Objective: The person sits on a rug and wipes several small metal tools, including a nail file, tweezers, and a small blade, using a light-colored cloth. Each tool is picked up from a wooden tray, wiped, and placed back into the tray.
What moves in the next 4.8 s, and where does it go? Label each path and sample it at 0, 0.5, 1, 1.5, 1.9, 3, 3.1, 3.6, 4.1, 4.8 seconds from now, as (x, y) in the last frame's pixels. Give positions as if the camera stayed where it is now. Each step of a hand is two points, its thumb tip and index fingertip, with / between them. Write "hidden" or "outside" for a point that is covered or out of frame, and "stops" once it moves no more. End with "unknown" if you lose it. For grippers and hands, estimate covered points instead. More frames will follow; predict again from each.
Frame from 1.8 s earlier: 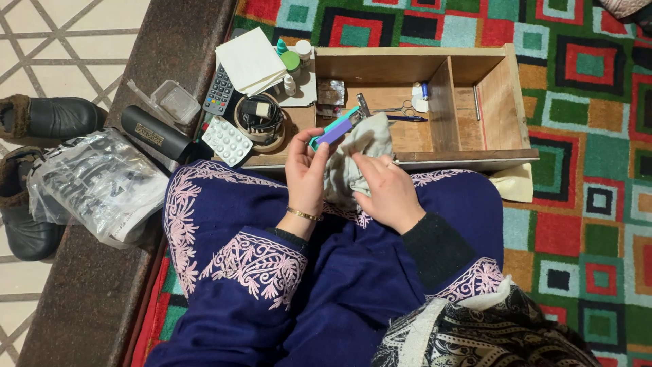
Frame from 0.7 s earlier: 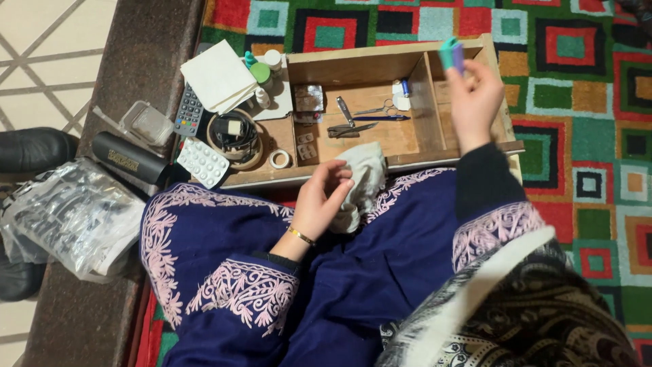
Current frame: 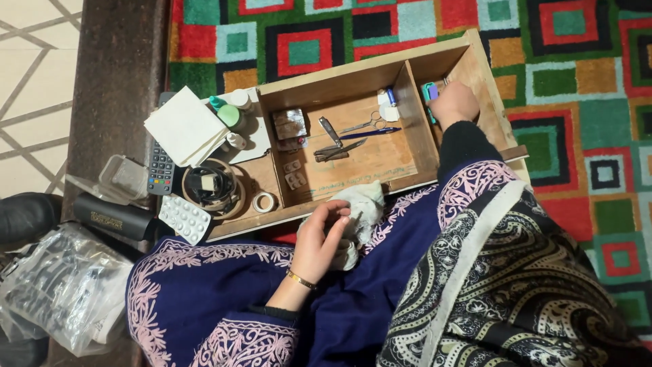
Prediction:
purple and teal stapler: (431, 96) (431, 94) (443, 89) (441, 94) (439, 99) stops
light-colored cloth: (359, 219) (359, 219) (359, 219) (359, 219) (359, 219) (359, 219) (359, 219) (342, 223) (340, 216) (339, 230)
slim metal blade: (346, 149) (346, 149) (346, 149) (346, 149) (335, 153) (331, 197) (330, 197) (301, 162) (334, 164) (328, 175)
left hand: (346, 220)/(346, 204) (344, 222)/(344, 207) (344, 222)/(344, 206) (342, 222)/(343, 210) (347, 223)/(346, 208) (326, 200)/(327, 194) (327, 204)/(326, 197) (302, 195)/(310, 189) (320, 198)/(331, 202) (319, 212)/(333, 203)
right hand: (432, 103)/(444, 99) (421, 115)/(417, 104) (434, 113)/(434, 91) (390, 77)/(390, 78) (351, 153)/(348, 147) (341, 191)/(340, 188) (341, 189)/(342, 187) (343, 209)/(356, 206) (349, 185)/(345, 187) (318, 216)/(325, 220)

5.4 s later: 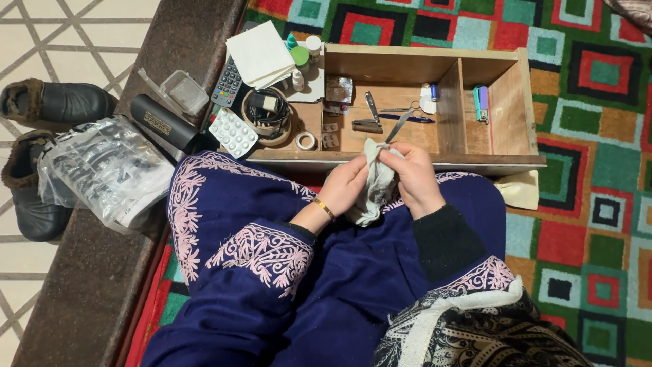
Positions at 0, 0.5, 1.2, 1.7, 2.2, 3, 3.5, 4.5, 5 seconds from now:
light-colored cloth: (374, 183) (390, 174) (382, 157) (377, 164) (394, 157) (396, 156) (380, 167) (366, 167) (390, 161)
slim metal blade: (397, 126) (414, 137) (400, 116) (421, 148) (401, 136) (369, 116) (402, 127) (391, 127) (398, 158)
left hand: (369, 165)/(378, 164) (377, 170)/(378, 177) (368, 165)/(375, 170) (380, 182)/(379, 185) (390, 175)/(385, 186) (356, 151)/(360, 168) (364, 170)/(369, 176) (365, 171)/(372, 170) (381, 172)/(375, 182)
right hand: (379, 152)/(383, 154) (408, 139)/(414, 141) (400, 133)/(384, 125) (371, 168)/(377, 149) (405, 137)/(404, 123) (434, 125)/(427, 118) (389, 155)/(390, 141) (368, 165)/(369, 156) (415, 132)/(419, 128)

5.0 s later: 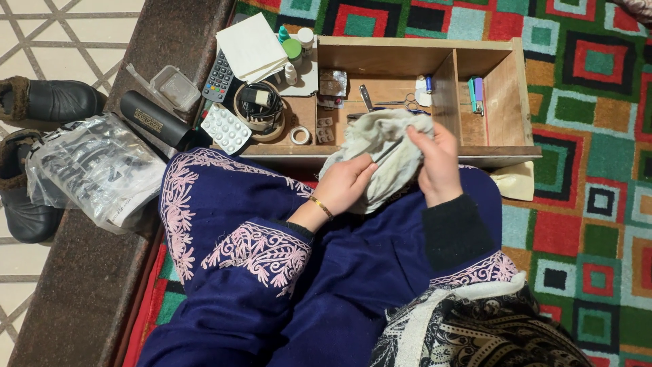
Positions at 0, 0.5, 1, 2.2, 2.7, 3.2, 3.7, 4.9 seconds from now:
light-colored cloth: (383, 155) (389, 137) (374, 167) (362, 158) (361, 163) (374, 153) (389, 147) (379, 145)
slim metal blade: (388, 152) (356, 104) (394, 122) (394, 129) (392, 133) (410, 124) (386, 143) hidden
left hand: (373, 166)/(367, 176) (345, 145)/(347, 160) (368, 162)/(367, 172) (362, 168)/(356, 175) (356, 170)/(351, 171) (365, 161)/(359, 167) stops
right hand: (407, 125)/(411, 121) (410, 133)/(417, 111) (385, 161)/(386, 145) (365, 172)/(366, 146) (363, 169)/(365, 139) (387, 144)/(387, 128) (412, 129)/(413, 116) (386, 139)/(390, 132)

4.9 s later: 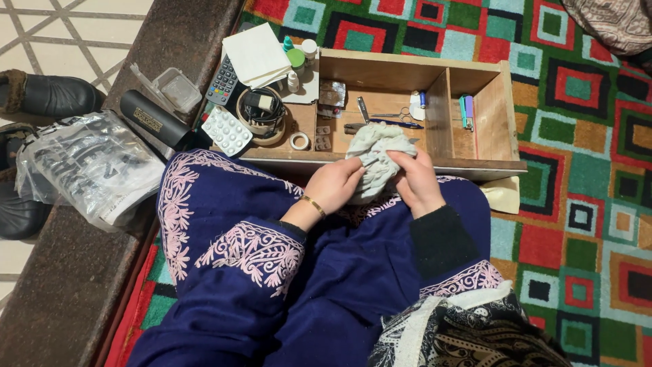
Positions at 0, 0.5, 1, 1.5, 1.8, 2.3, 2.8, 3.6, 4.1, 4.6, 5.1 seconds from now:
light-colored cloth: (378, 157) (383, 155) (377, 157) (363, 162) (396, 153) (368, 163) (371, 159) (394, 155) (365, 167) (372, 166) (374, 194)
slim metal blade: hidden (379, 161) (383, 151) (386, 141) (389, 143) (393, 145) (292, 105) (351, 131) (382, 145) (328, 107) (380, 159)
left hand: (363, 171)/(357, 177) (365, 171)/(358, 182) (366, 173)/(359, 181) (360, 170)/(358, 176) (368, 177)/(361, 184) (365, 177)/(361, 181) (287, 131)/(295, 149) (360, 172)/(356, 182) (362, 185)/(355, 189) (330, 144)/(329, 160) (364, 179)/(356, 187)
right hand: (385, 151)/(388, 145) (397, 141)/(399, 135) (382, 153)/(387, 142) (361, 180)/(366, 167) (422, 131)/(423, 125) (366, 172)/(372, 160) (400, 139)/(401, 136) (427, 127)/(418, 125) (366, 168)/(366, 160) (398, 144)/(395, 135) (378, 164)/(369, 162)

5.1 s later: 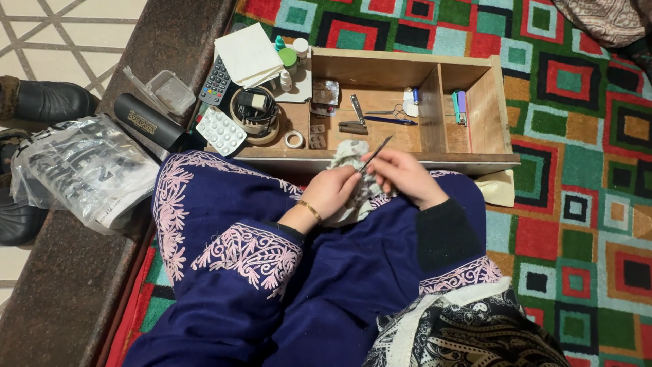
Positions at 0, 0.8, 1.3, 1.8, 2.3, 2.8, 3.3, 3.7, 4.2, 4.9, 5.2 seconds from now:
slim metal blade: (374, 155) hidden hidden (449, 130) hidden hidden hidden hidden hidden (448, 115) (448, 115)
left hand: (359, 175)/(351, 183) (363, 192)/(354, 197) (369, 201)/(357, 206) (364, 206)/(353, 208) (365, 203)/(353, 205) (365, 201)/(353, 205) (366, 201)/(354, 204) stops
right hand: (372, 160)/(363, 158) (465, 87)/(466, 91) (447, 127)/(448, 127) (451, 127)/(456, 123) (445, 133)/(446, 127) (447, 135)/(445, 131) (449, 138)/(453, 138) (450, 138)/(448, 132) (450, 127)/(458, 116) (356, 137)/(356, 133) (358, 139)/(358, 136)

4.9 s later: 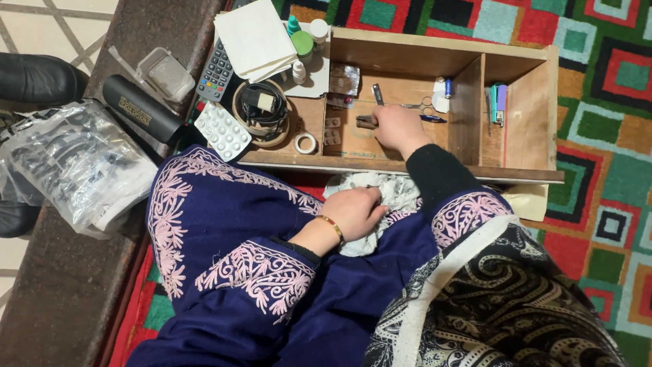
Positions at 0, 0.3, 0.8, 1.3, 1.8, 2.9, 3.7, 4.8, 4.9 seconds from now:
light-colored cloth: (385, 199) (385, 199) (385, 199) (385, 199) (385, 199) (385, 199) (385, 199) (363, 216) (364, 214)
dark metal nail clipper: (368, 125) (369, 127) (370, 129) (368, 137) (385, 107) (385, 175) (387, 180) (359, 151) (360, 151)
left hand: (385, 208)/(374, 208) (386, 208)/(374, 207) (385, 206)/(374, 205) (388, 201)/(377, 198) (379, 168)/(371, 163) (380, 167)/(378, 166) (379, 166)/(376, 162) (353, 152)/(350, 136) (351, 152)/(348, 136)
right hand: (378, 130)/(378, 124) (380, 133)/(381, 129) (382, 133)/(384, 127) (373, 146)/(379, 137) (394, 108)/(391, 92) (378, 167)/(371, 159) (380, 166)/(375, 159) (376, 209)/(370, 193) (383, 198)/(373, 185)

